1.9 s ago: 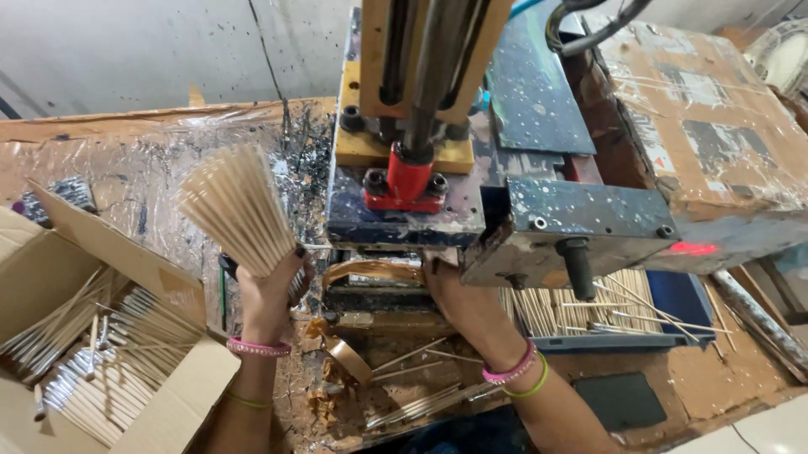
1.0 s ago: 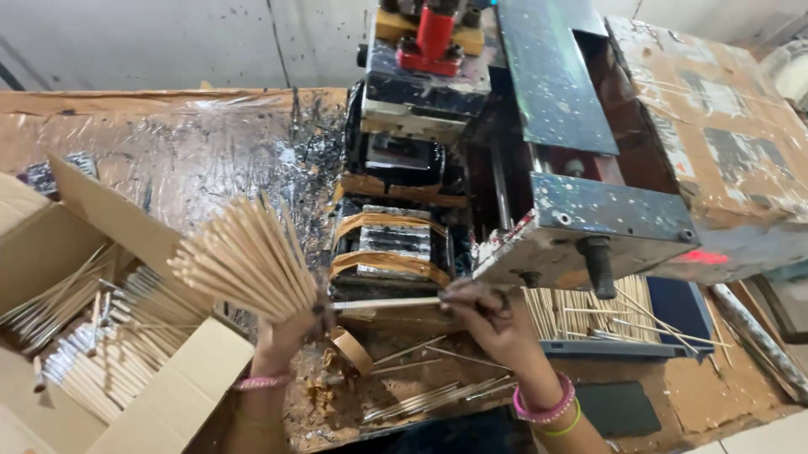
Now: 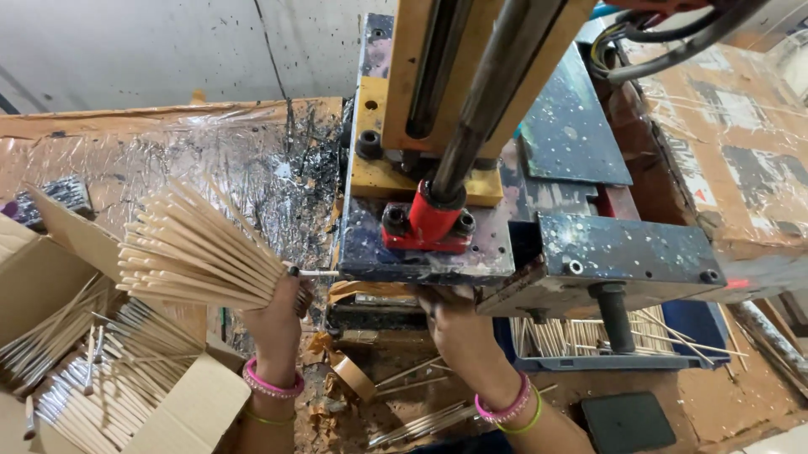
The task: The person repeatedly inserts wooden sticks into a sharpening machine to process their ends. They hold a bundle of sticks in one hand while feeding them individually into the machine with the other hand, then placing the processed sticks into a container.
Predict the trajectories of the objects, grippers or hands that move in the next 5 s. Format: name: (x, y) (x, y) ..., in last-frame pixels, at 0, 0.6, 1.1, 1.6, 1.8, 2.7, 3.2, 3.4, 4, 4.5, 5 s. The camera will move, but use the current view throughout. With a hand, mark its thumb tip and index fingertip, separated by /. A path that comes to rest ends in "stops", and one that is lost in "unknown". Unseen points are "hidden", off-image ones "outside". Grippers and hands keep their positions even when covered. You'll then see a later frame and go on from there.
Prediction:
bundle of wooden sticks: (208, 255) (236, 224) (243, 226) (240, 223) (222, 247) (298, 316) (262, 307) (269, 374) (213, 253) (244, 221) (247, 214)
wooden stick: (353, 275) (362, 269) (360, 263) (381, 278) (374, 266) (305, 316) hidden hidden hidden hidden hidden
wooden stick: hidden hidden hidden hidden hidden (400, 356) (408, 336) (431, 325) (360, 275) (370, 262) (371, 260)
left hand: (292, 274)/(290, 274) (297, 263)/(291, 248) (290, 250)/(286, 239) (299, 266)/(294, 253) (300, 275)/(293, 261) (329, 373)/(327, 369) (273, 334)/(273, 330) (323, 355)/(320, 348) (294, 273)/(287, 266) (304, 252)/(302, 245) (308, 256)/(305, 245)
right hand: (438, 315)/(426, 294) (445, 302)/(421, 265) (449, 300)/(431, 262) (439, 295)/(448, 284) (445, 291)/(451, 282) (441, 356)/(443, 350) (480, 330)/(479, 319) (497, 327)/(493, 321) (434, 293)/(407, 276) (440, 289)/(421, 259) (445, 292)/(437, 272)

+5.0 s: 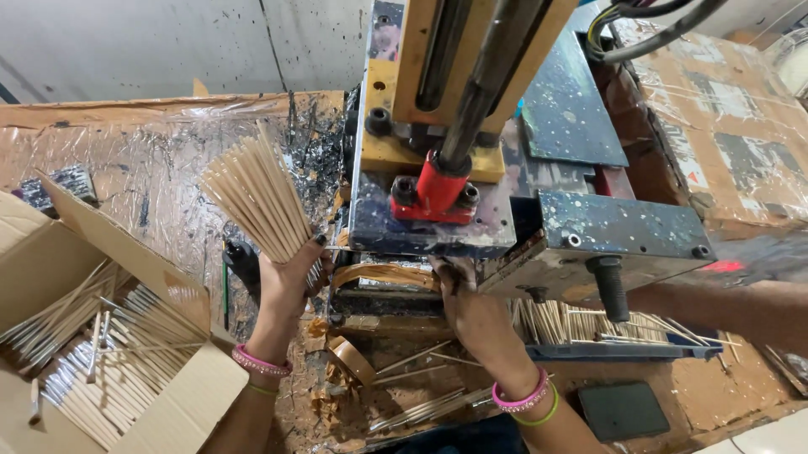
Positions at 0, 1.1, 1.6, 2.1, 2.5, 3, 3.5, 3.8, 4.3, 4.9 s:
bundle of wooden sticks: (260, 202) (378, 346) (236, 304) (259, 274) (216, 241) (268, 192) (273, 194) (251, 190) (175, 333) (284, 317)
wooden stick: hidden (426, 347) (392, 308) (403, 292) (362, 256) (377, 246) (383, 251) (379, 247) hidden hidden
left hand: (318, 245)/(315, 235) (369, 393)/(368, 376) (297, 308)/(291, 299) (329, 298)/(324, 290) (301, 259)/(300, 252) (315, 244)/(312, 235) (320, 247)/(315, 233) (308, 239)/(305, 228) (261, 350)/(249, 336) (307, 354)/(316, 316)
right hand: (449, 286)/(443, 266) (459, 343)/(453, 328) (466, 315)/(465, 306) (483, 297)/(477, 295) (441, 284)/(419, 253) (442, 276)/(426, 250) (443, 271)/(433, 249) (438, 272)/(441, 263) (524, 324)/(524, 314) (444, 306)/(438, 298)

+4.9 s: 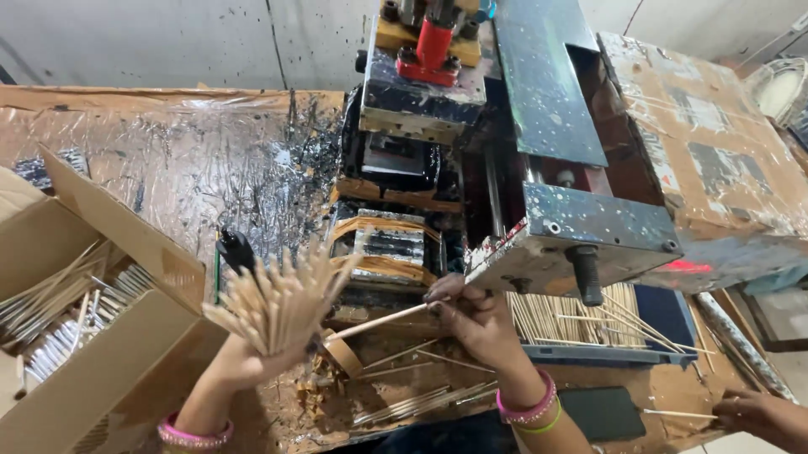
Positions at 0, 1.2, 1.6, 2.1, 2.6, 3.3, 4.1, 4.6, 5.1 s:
bundle of wooden sticks: (280, 309) (171, 305) (369, 343) (252, 187) (256, 195) (379, 381) (259, 198) (246, 210) (315, 353)
wooden stick: hidden hidden (422, 345) (368, 241) (370, 247) hidden hidden hidden hidden
wooden stick: hidden hidden hidden hidden hidden (428, 342) (340, 241) (364, 254) hidden
left hand: (302, 347)/(312, 310) (262, 315)/(264, 310) (345, 376)/(343, 350) (305, 229)/(302, 220) (307, 229)/(302, 225) (360, 384)/(365, 351) (303, 236)/(303, 232) (303, 257)/(296, 234) (309, 351)/(324, 341)
right hand: (439, 303)/(434, 295) (514, 338)/(520, 324) (465, 339)/(458, 324) (430, 266)/(415, 249) (432, 265)/(442, 261) (459, 343)/(453, 322) (436, 275)/(434, 267) (444, 285)/(446, 280) (464, 350)/(465, 320)

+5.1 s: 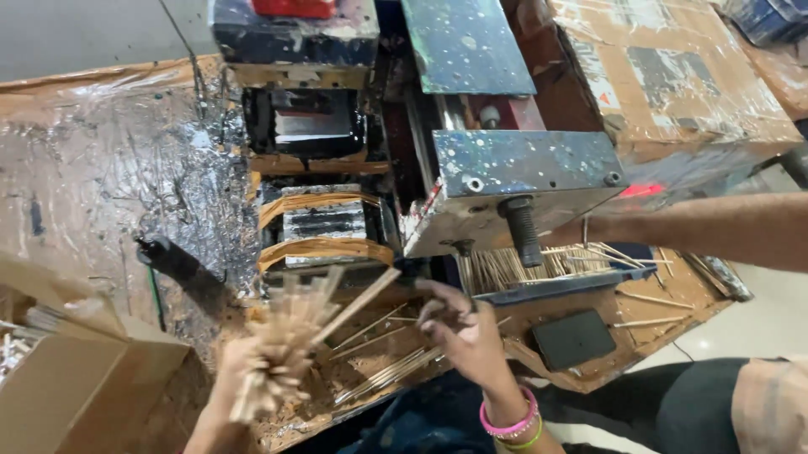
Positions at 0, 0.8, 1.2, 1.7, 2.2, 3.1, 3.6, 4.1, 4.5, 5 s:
bundle of wooden sticks: (284, 347) (174, 192) (179, 200) (269, 352) (145, 199) (166, 220) (305, 368) (167, 187) (179, 186) (173, 242)
wooden stick: (356, 305) (293, 225) (307, 227) hidden hidden hidden hidden hidden hidden hidden
wooden stick: hidden hidden hidden (352, 306) (299, 232) (320, 237) hidden hidden hidden hidden
wooden stick: hidden hidden hidden hidden hidden hidden (382, 311) (305, 227) (285, 228) (351, 263)
left hand: (277, 346)/(293, 332) (249, 227)/(253, 219) (253, 238)/(243, 219) (287, 344)/(295, 336) (234, 241)/(229, 226) (243, 237)/(230, 219) (290, 350)/(304, 340) (242, 235)/(237, 216) (250, 227)/(248, 214) (237, 271)/(239, 270)
right hand: (435, 318)/(432, 287) (398, 253)/(398, 230) (393, 239)/(390, 216) (454, 310)/(451, 279) (373, 246)/(341, 229) (405, 250)/(403, 234) (430, 314)/(425, 285) (381, 245)/(348, 225) (396, 251)/(387, 232) (431, 272)/(430, 256)

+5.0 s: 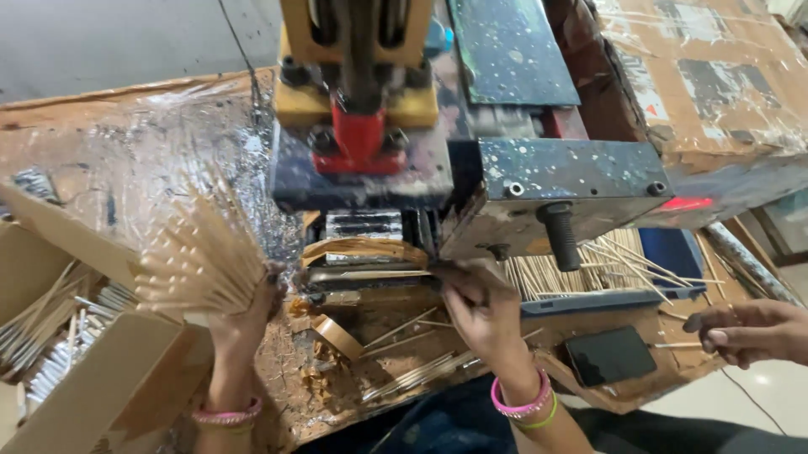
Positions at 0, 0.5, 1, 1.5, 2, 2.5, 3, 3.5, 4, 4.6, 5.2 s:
bundle of wooden sticks: (208, 255) (333, 352) (220, 198) (216, 200) (183, 328) (236, 289) (215, 218) (188, 220) (209, 210) (215, 201) (208, 230)
wooden stick: hidden (407, 327) (339, 236) (340, 239) hidden hidden hidden hidden hidden hidden hidden
wooden stick: hidden hidden hidden hidden hidden (367, 313) (345, 247) (303, 239) (339, 235) stops
left hand: (265, 282)/(267, 281) (329, 368)/(326, 351) (280, 232)/(275, 218) (280, 236)/(277, 226) (266, 330)/(264, 317) (291, 333)/(292, 314) (280, 252)/(278, 242) (265, 239)/(260, 229) (275, 236)/(272, 226) (275, 236)/(274, 230) (273, 248)/(260, 229)
right hand: (451, 283)/(449, 267) (436, 316)/(430, 304) (408, 248)/(383, 225) (407, 248)/(415, 243) (527, 302)/(532, 291) (415, 303)/(410, 294) (413, 268)/(394, 249) (405, 255)/(389, 238) (407, 251)/(394, 229) (409, 251)/(399, 232) (415, 250)/(416, 246)

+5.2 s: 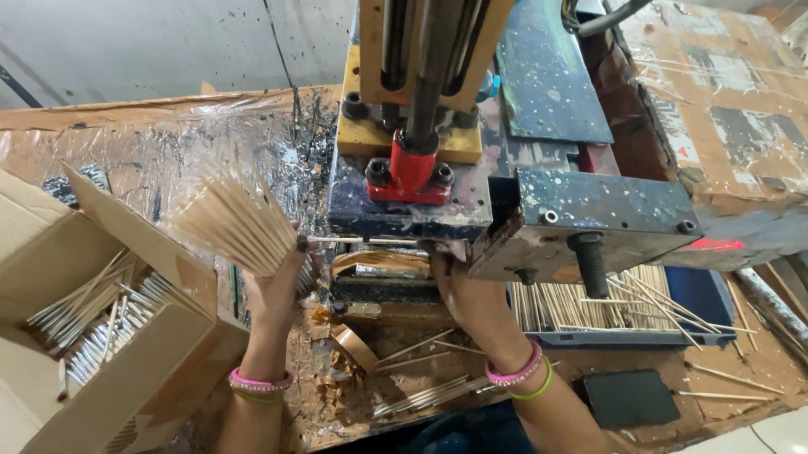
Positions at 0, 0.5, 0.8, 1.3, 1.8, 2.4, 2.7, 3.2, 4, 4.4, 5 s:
bundle of wooden sticks: (240, 224) (348, 361) (259, 273) (244, 203) (241, 214) (376, 351) (252, 265) (247, 197) (233, 313) (328, 313) (243, 198)
wooden stick: hidden (416, 338) (373, 315) (363, 244) (355, 242) hidden hidden hidden hidden hidden hidden
wooden stick: hidden hidden hidden hidden hidden (432, 350) (368, 300) (359, 240) (542, 313) hidden hidden
wooden stick: hidden hidden hidden hidden hidden hidden hidden hidden hidden (412, 330) (360, 242)
left hand: (300, 247)/(288, 228) (343, 372)/(355, 357) (309, 312)/(313, 287) (300, 241)/(302, 227) (294, 248)/(291, 227) (354, 378)/(381, 357) (300, 307)/(304, 289) (299, 239)/(299, 224) (293, 340)/(297, 325) (341, 357)/(356, 330) (297, 234)/(297, 223)
right hand: (438, 261)/(440, 258) (478, 333)/(478, 305) (431, 318)/(425, 307) (436, 275)/(413, 245) (424, 262)/(434, 255) (462, 340)/(453, 320) (429, 303)/(419, 290) (433, 270)/(416, 245) (536, 320)/(543, 304) (442, 328)/(438, 318) (433, 271)/(422, 253)

